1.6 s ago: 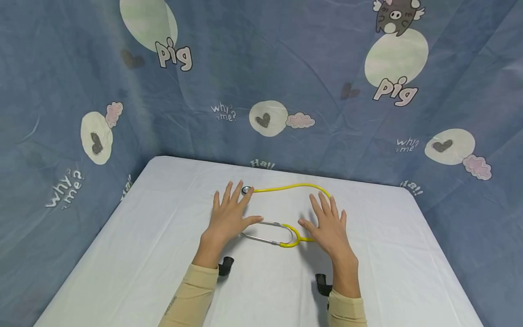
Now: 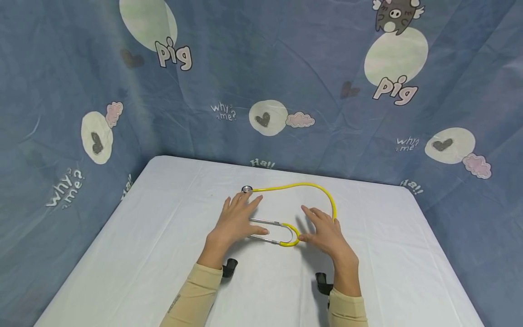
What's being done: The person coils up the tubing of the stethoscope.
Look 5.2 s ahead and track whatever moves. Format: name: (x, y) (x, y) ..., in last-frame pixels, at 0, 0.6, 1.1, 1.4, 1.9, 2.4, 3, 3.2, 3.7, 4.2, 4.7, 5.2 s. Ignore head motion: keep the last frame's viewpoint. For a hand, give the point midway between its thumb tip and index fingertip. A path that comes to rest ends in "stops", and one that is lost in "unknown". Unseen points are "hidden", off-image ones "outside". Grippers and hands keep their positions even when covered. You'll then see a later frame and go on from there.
yellow stethoscope: (292, 227) (292, 227) (292, 227) (292, 227) (292, 227) (292, 227) (292, 228) (292, 228) (292, 223) (293, 220) stops
left hand: (257, 212) (261, 221) (262, 225) (262, 227) (263, 230) (260, 232) (260, 233) (260, 233) (260, 229) stops
right hand: (292, 221) (292, 223) (292, 225) (293, 226) (293, 228) (292, 233) (297, 237) (297, 237) (299, 233) (299, 229) stops

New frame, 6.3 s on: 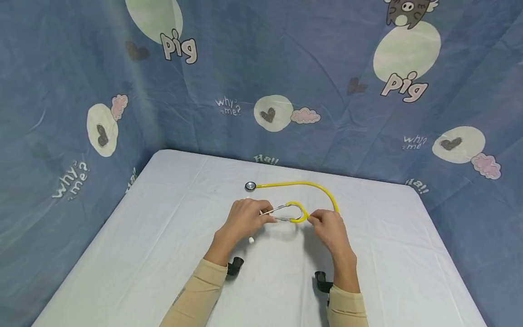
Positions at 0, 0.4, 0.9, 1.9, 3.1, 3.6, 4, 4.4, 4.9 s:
yellow stethoscope: (298, 205) (298, 201) (297, 197) (293, 200) (290, 203) (289, 209) (289, 210) (282, 226) (282, 228)
left hand: (266, 216) (268, 215) (266, 213) (264, 208) (266, 212) (266, 216) (267, 222) (269, 227) (270, 231)
right hand: (300, 218) (300, 217) (296, 217) (286, 220) (273, 229) (278, 230) (275, 231) (273, 225) (274, 218)

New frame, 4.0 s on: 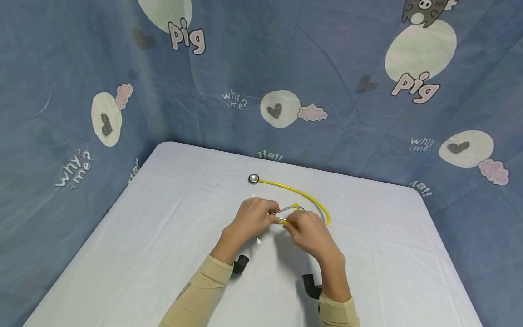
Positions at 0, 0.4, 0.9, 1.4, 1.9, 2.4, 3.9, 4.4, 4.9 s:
yellow stethoscope: (293, 208) (286, 224) (286, 225) (288, 229) (292, 232) (294, 228) (283, 201) (284, 203) (285, 208)
left hand: (271, 219) (272, 224) (273, 228) (275, 232) (280, 235) (281, 230) (267, 201) (268, 206) (269, 212)
right hand: (279, 228) (277, 223) (278, 216) (282, 216) (292, 215) (293, 213) (276, 220) (280, 227) (282, 225)

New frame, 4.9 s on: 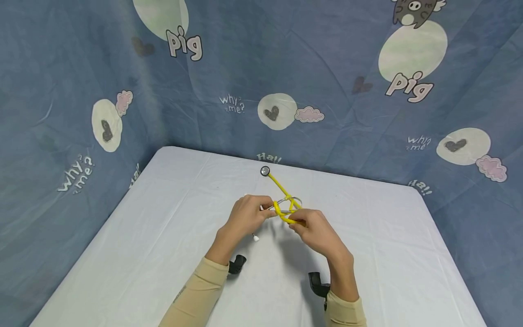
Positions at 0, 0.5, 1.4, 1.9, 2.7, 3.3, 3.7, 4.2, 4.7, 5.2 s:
yellow stethoscope: (283, 209) (283, 217) (288, 224) (291, 229) (296, 233) (289, 217) (285, 209) (276, 201) (274, 201) (276, 205)
left hand: (268, 213) (269, 220) (274, 227) (277, 232) (283, 235) (276, 218) (272, 211) (262, 202) (260, 204) (263, 210)
right hand: (280, 225) (280, 224) (282, 216) (284, 217) (292, 214) (285, 213) (284, 219) (274, 219) (278, 223) (283, 226)

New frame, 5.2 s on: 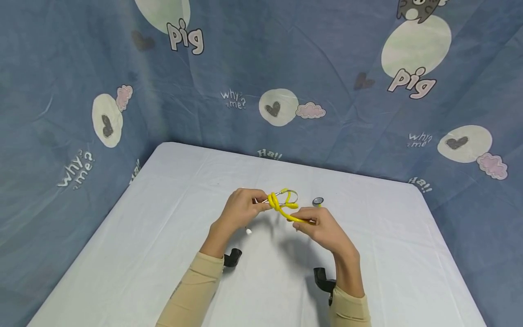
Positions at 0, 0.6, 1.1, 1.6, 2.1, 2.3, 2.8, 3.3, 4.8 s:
yellow stethoscope: (277, 202) (287, 218) (291, 224) (295, 226) (298, 225) (296, 218) (294, 208) (282, 194) (288, 217)
left hand: (263, 206) (272, 220) (276, 225) (281, 228) (284, 224) (282, 219) (279, 211) (268, 198) (272, 219)
right hand: (284, 222) (287, 214) (289, 210) (292, 209) (296, 209) (298, 208) (296, 215) (286, 215) (292, 215)

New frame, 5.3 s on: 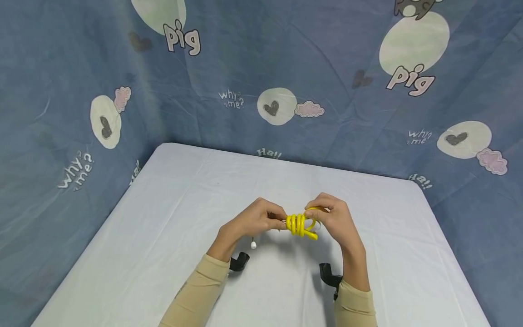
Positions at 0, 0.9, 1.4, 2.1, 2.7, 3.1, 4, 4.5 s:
yellow stethoscope: (297, 224) (298, 223) (287, 197) (281, 196) (285, 204) (288, 205) (297, 208) (298, 210)
left hand: (281, 226) (281, 221) (270, 203) (265, 202) (270, 210) (272, 212) (279, 212) (280, 213)
right hand: (296, 211) (299, 212) (289, 216) (288, 215) (287, 210) (288, 205) (298, 199) (300, 205)

